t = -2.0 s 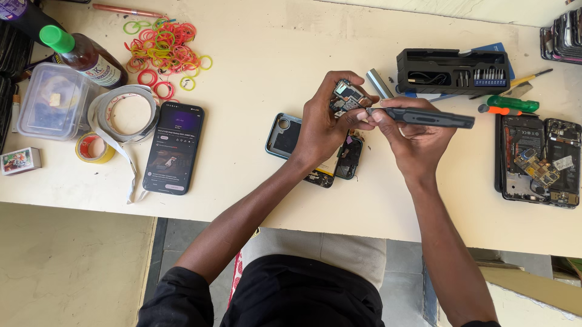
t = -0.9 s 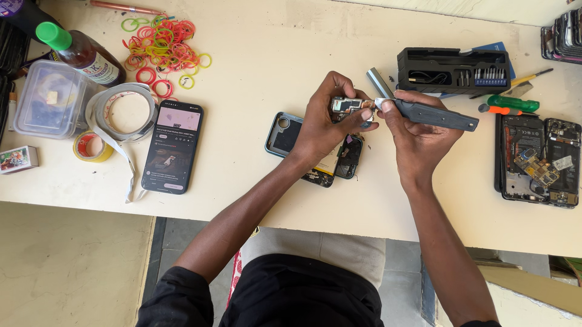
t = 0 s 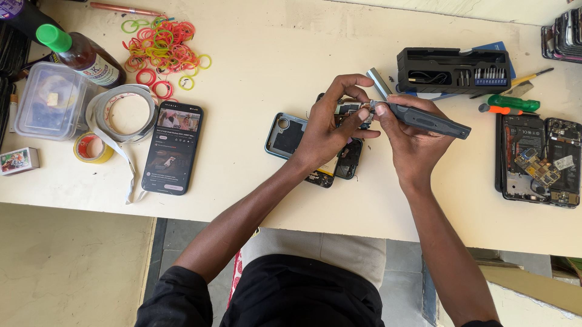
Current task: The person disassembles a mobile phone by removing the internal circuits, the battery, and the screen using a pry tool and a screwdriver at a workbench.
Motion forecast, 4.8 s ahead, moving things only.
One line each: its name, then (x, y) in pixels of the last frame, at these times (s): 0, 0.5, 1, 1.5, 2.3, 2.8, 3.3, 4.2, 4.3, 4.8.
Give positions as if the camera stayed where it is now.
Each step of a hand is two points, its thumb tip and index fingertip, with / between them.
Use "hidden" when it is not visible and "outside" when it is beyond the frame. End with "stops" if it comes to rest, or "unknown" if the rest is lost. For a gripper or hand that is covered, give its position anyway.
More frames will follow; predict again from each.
small phone circuit board: (353, 111) (351, 111) (348, 114) (348, 112) (349, 107) (349, 111) (351, 113) (368, 97) (344, 94) (358, 110)
black-handled pry knife: (424, 120) (422, 124) (420, 120) (419, 120) (425, 116) (439, 110) (416, 101) (429, 101) (412, 101) (378, 118)
left hand: (368, 113)/(372, 82) (368, 111)/(371, 76) (369, 115)/(365, 77) (368, 115)/(364, 77) (365, 115)/(365, 95) (344, 84)/(360, 98) (356, 103)/(359, 87) (348, 84)/(359, 83) (331, 76)/(345, 72) (355, 97)/(352, 93)
right hand: (383, 108)/(394, 98) (382, 110)/(394, 99) (375, 114)/(386, 105) (375, 116)/(386, 107) (384, 111)/(397, 98) (410, 99)/(402, 102) (399, 98)/(385, 100) (391, 100)/(389, 97) (393, 96)/(393, 84) (383, 99)/(373, 91)

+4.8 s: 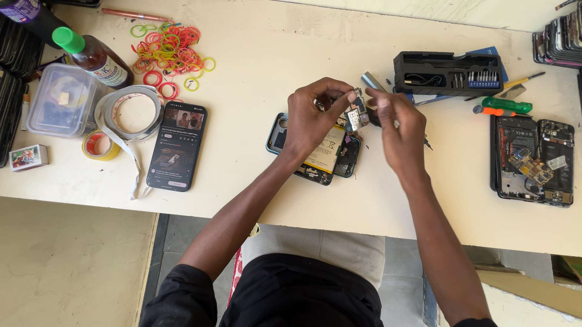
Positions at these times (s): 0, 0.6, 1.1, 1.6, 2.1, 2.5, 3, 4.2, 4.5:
small phone circuit board: (356, 110) (368, 110) (365, 119) (316, 143) hidden hidden hidden hidden hidden
black-handled pry knife: (375, 117) hidden hidden hidden hidden (386, 130) (386, 130) hidden hidden
black phone frame with screen: (325, 144) (329, 146) (315, 121) (294, 91) (312, 125) (339, 127) (340, 127) (331, 114) (334, 115)
white and yellow phone battery: (325, 148) (337, 150) (320, 137) (285, 116) (309, 158) (347, 155) (345, 147) (335, 131) (338, 131)
left hand: (353, 97)/(350, 93) (341, 173)/(318, 95) (321, 152)/(303, 77) (302, 106)/(292, 49) (321, 126)/(332, 94) (343, 122)/(370, 77) (308, 63)/(369, 69) (301, 83)/(348, 85) (301, 85)/(349, 88)
right hand: (379, 99)/(370, 91) (373, 108)/(376, 98) (371, 117)/(370, 106) (321, 140)/(322, 130) (335, 131)/(334, 125) (398, 111)/(398, 101) (400, 107)/(397, 98) (347, 125)/(351, 116) (350, 122)/(353, 116)

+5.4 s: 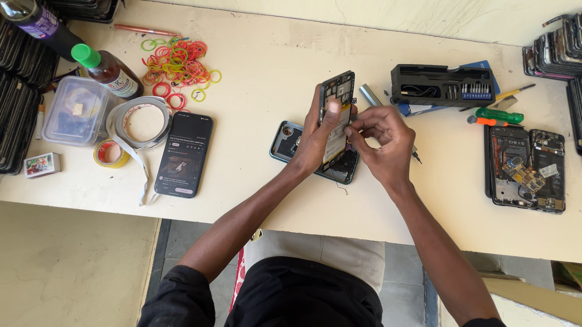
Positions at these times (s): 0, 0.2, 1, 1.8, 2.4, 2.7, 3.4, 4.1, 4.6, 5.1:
black phone frame with screen: (336, 122) (332, 122) (336, 125) (331, 127) (332, 125) (310, 117) (163, 135) (115, 148) (157, 128) (285, 111)
white and yellow phone battery: (336, 133) (333, 132) (335, 135) (329, 138) (331, 136) (308, 129) (172, 144) (123, 157) (166, 139) (286, 120)
left hand: (333, 107)/(329, 84) (334, 96)/(353, 102) (330, 103)/(356, 103) (301, 84)/(358, 111) (347, 116)/(360, 101) (325, 109)/(337, 94) (156, 107)/(169, 110) (98, 119)/(122, 118) (158, 112)/(174, 95) (300, 103)/(304, 91)
right hand: (348, 129)/(361, 116) (351, 129)/(376, 113) (334, 140)/(351, 132) (350, 139)/(350, 147) (351, 133)/(356, 142) (333, 124)/(336, 128) (241, 140)/(229, 138) (199, 175)/(181, 184) (245, 136)/(217, 142) (327, 127)/(318, 119)

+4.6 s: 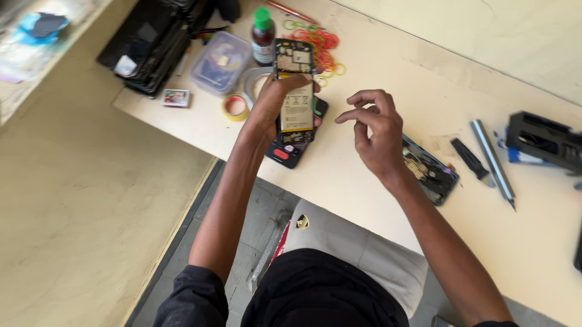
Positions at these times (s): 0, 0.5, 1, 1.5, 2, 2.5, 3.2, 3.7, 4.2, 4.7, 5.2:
black phone frame with screen: (295, 92) (410, 112) (453, 124) (477, 140) (526, 158) (494, 147) (431, 121) (425, 116) (426, 118) stops
white and yellow phone battery: (296, 104) (407, 121) (452, 133) (475, 149) (522, 166) (490, 157) (430, 130) (425, 126) (427, 129) (430, 126) (433, 126)
flat shiny metal pry tool: outside outside outside hidden hidden hidden outside (524, 120) (517, 125) stops
black screwdriver bit case: (548, 141) (548, 141) (548, 141) (548, 141) (570, 147) (553, 141) stops
left hand: (307, 77)/(318, 68) (432, 108)/(433, 99) (480, 134)/(477, 115) (499, 156)/(506, 134) (553, 176)/(563, 153) (515, 164)/(523, 141) (447, 133)/(455, 109) (442, 130)/(452, 107) (443, 131)/(450, 108) (447, 140)/(453, 113) (454, 142)/(454, 115)
right hand: (364, 123)/(340, 120) (438, 141)/(434, 130) (477, 165)/(482, 163) outside outside outside outside (469, 125)/(468, 120) (460, 129)/(466, 123) (461, 129)/(470, 123) (464, 127)/(470, 125)

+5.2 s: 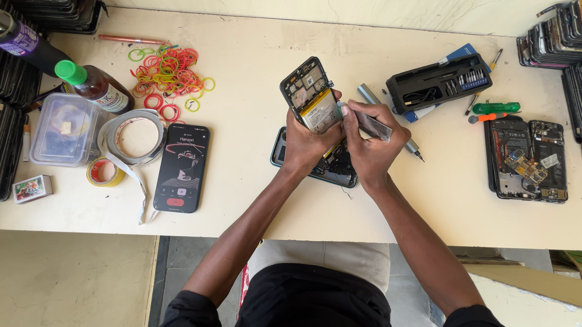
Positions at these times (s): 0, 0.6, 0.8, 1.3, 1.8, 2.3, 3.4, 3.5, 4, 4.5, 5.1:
black phone frame with screen: (314, 107) (316, 108) (316, 108) (314, 112) (314, 114) (314, 117) (309, 120) (307, 121) (297, 115) (304, 118) (305, 118)
white and yellow phone battery: (321, 115) (322, 115) (320, 115) (318, 126) (319, 128) (318, 132) (314, 133) (313, 135) (306, 124) (311, 127) (313, 129)
flat shiny metal pry tool: (366, 123) (368, 118) (366, 120) (375, 113) (376, 113) (372, 118) (366, 123) (364, 126) (372, 95) hidden hidden
left hand: (346, 124)/(336, 97) (338, 119)/(330, 93) (342, 122)/(329, 94) (344, 128)/(341, 96) (336, 117)/(336, 89) (268, 84)/(333, 74) (265, 83)/(329, 83) (265, 82)/(327, 82) (246, 84)/(309, 70) (255, 85)/(316, 73) (258, 86)/(319, 74)
right hand: (346, 109)/(350, 106) (341, 110)/(345, 102) (340, 115)/(344, 107) (350, 114)/(349, 108) (350, 114)/(353, 108) (348, 119)/(348, 117) (339, 122)/(342, 120) (340, 124)/(342, 121) (358, 99)/(373, 88) (344, 115)/(348, 116) (346, 116)/(346, 112)

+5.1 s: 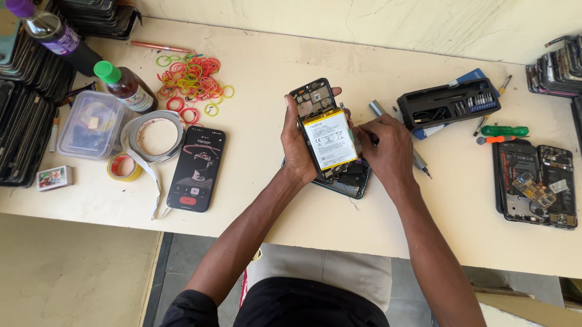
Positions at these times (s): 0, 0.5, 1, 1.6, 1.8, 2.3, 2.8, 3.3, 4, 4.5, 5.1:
black phone frame with screen: (324, 129) (325, 129) (321, 126) (326, 129) (340, 135) (338, 136) (322, 128) (325, 132) (318, 134) (321, 133) (316, 132)
white and yellow phone battery: (330, 140) (332, 140) (371, 116) (365, 127) (368, 132) (358, 130) (358, 138) (356, 145) (364, 141) (353, 142) (383, 127)
left hand: (282, 98)/(339, 90) (280, 103)/(331, 90) (281, 92)/(341, 81) (349, 126)/(342, 90) (356, 139)/(355, 107) (343, 125)/(360, 98) (330, 109)/(338, 89) (339, 120)/(344, 98) (307, 100)/(336, 93) (292, 96)/(336, 94) (274, 95)/(333, 86)
right hand: (361, 131)/(361, 127) (350, 134)/(355, 111) (379, 115)/(374, 111) (368, 133)/(381, 137) (359, 146)/(369, 144) (355, 142)/(362, 130) (374, 125)/(370, 122) (364, 130)/(361, 127) (376, 131)/(370, 123) (371, 127)/(367, 119) (403, 113)/(398, 107)

